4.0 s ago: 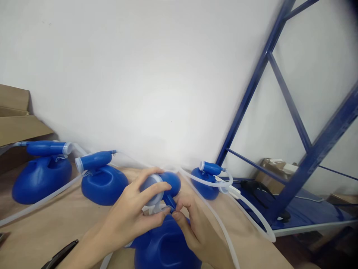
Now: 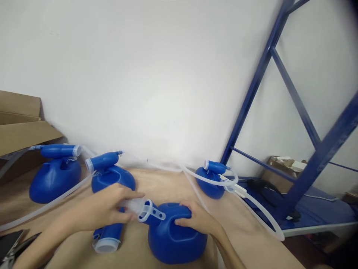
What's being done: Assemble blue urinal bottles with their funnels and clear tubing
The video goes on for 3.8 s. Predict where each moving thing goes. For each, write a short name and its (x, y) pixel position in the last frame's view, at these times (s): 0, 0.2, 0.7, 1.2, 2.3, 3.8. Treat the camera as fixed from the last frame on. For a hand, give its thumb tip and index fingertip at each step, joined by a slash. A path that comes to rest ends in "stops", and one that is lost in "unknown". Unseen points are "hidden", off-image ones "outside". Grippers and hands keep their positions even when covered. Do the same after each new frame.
blue urinal bottle: (177, 235) (176, 234) (174, 228) (174, 237) (176, 244) (181, 246)
clear tube with bottle cap: (132, 205) (141, 207) (138, 200) (105, 222) (93, 251) (216, 213)
left hand: (137, 209)/(142, 190) (152, 217)/(157, 198) (150, 214)/(151, 195) (144, 203)/(151, 198) (137, 245)/(157, 212) (158, 218)/(157, 227)
right hand: (174, 223)/(177, 217) (173, 223)/(177, 215) (174, 218)/(179, 218) (175, 227)/(178, 218) (177, 233)/(183, 227) (161, 228)/(173, 221)

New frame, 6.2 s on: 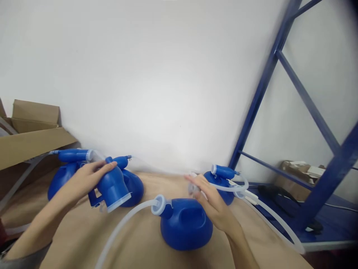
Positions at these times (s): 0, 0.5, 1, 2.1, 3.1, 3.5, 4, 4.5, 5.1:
blue urinal funnel: (114, 186) (158, 224) (151, 223) (175, 182) (165, 183) (180, 190) (195, 195) (181, 188) (169, 182)
clear tube with bottle cap: (123, 222) (230, 215) (229, 217) (207, 177) (209, 192) (212, 182) (213, 178) (208, 179) (238, 234)
left hand: (117, 161)/(114, 169) (172, 227)/(168, 200) (172, 182)/(172, 186) (165, 188)/(152, 172) (164, 190)/(146, 172) (174, 196)/(160, 177) (179, 214)/(164, 189) unknown
right hand: (194, 189)/(182, 175) (175, 216)/(163, 192) (176, 220)/(168, 211) (198, 190)/(189, 189) (204, 194)/(194, 183) (211, 192)/(210, 219) (216, 188)/(217, 213) (209, 191)/(196, 200) (205, 175)/(207, 170)

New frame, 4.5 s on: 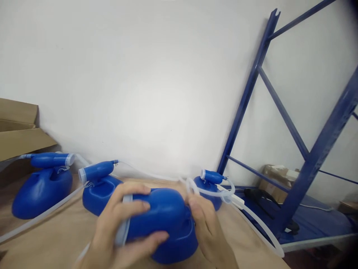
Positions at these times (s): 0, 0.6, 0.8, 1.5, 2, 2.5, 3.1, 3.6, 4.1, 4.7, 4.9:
blue urinal funnel: (150, 202) (145, 191) (155, 192) (153, 191) (151, 192) (151, 190) (153, 192) stops
clear tube with bottle cap: (192, 185) (219, 243) (224, 244) (227, 243) (224, 239) (223, 238) (226, 239) (226, 240) (225, 240) (226, 241) (227, 245)
right hand: (192, 198)/(180, 208) (189, 181)/(193, 175) (194, 182)/(192, 176) (189, 180)/(196, 178) (187, 180)/(192, 189) (195, 180)/(178, 183) (199, 186)/(183, 199) (193, 184)/(186, 201) (188, 186)/(188, 203) (185, 183)/(182, 202) (185, 185)/(184, 204)

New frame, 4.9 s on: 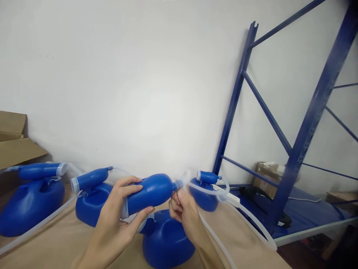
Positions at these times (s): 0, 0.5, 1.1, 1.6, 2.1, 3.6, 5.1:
blue urinal funnel: (149, 194) (152, 193) (153, 191) (149, 192) (149, 193) (170, 207) (134, 172)
blue urinal bottle: (167, 241) (167, 241) (167, 241) (167, 241) (167, 241) (168, 263) (131, 196)
clear tube with bottle cap: (217, 239) (189, 178) (186, 175) (187, 176) (188, 177) outside outside
blue urinal funnel: (208, 177) (208, 177) (208, 177) (208, 177) (208, 177) (208, 177) (204, 196)
clear tube with bottle cap: (215, 193) (215, 193) (215, 193) (215, 193) (215, 193) (215, 193) (194, 228)
clear round funnel lid: (199, 176) (199, 176) (199, 176) (199, 176) (199, 176) (199, 176) (190, 198)
left hand: (146, 201)/(141, 188) (142, 203)/(144, 191) (142, 200)/(149, 195) (139, 202)/(141, 194) (140, 202)/(141, 194) (167, 211)/(159, 199) (137, 195)/(138, 184)
right hand: (179, 186)/(179, 204) (183, 186)/(190, 207) (181, 183)/(183, 203) (181, 186)/(186, 206) (182, 188)/(188, 206) (170, 230)/(170, 224) (224, 229)/(216, 220)

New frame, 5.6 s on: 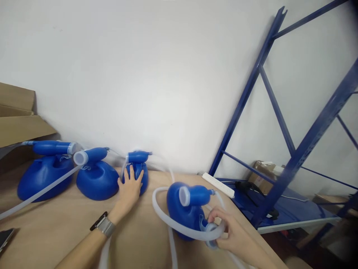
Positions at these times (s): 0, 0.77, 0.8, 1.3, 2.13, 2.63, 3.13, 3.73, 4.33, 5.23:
blue urinal bottle: (136, 179) (149, 173) stops
blue urinal bottle: (185, 214) (170, 216) (169, 215) (167, 212) (176, 217) stops
blue urinal funnel: (197, 196) (178, 186) (177, 185) (177, 185) (182, 189) (181, 191) (183, 192) (184, 190) (185, 187) (181, 190)
clear tube with bottle cap: (187, 232) (164, 240) (164, 240) (164, 240) (164, 240) (164, 240) (164, 240) (208, 233) (206, 230) (204, 236)
clear round funnel lid: (184, 197) (165, 185) (165, 184) (155, 182) (121, 223) (121, 223) (121, 223) (121, 223) hidden hidden
clear funnel ring with strap: (187, 197) (164, 185) (163, 185) (159, 191) (167, 194) (165, 193) (126, 236) stops
left hand: (144, 176)/(146, 170) (167, 188)/(167, 177) (165, 188)/(166, 179) (155, 173)/(158, 181) (117, 199)/(120, 192) (170, 200)/(160, 203) (120, 209)/(128, 201) (172, 202)/(171, 186) (170, 201)/(168, 191) (169, 202)/(162, 191)
right hand: (217, 236)/(211, 225) (167, 204)/(169, 181) (168, 204)/(169, 182) (170, 203)/(169, 186) (179, 207)/(176, 187) (180, 209)/(171, 188) (184, 213)/(178, 182) (195, 197)/(195, 193) (198, 185)/(197, 191) (177, 203)/(175, 184)

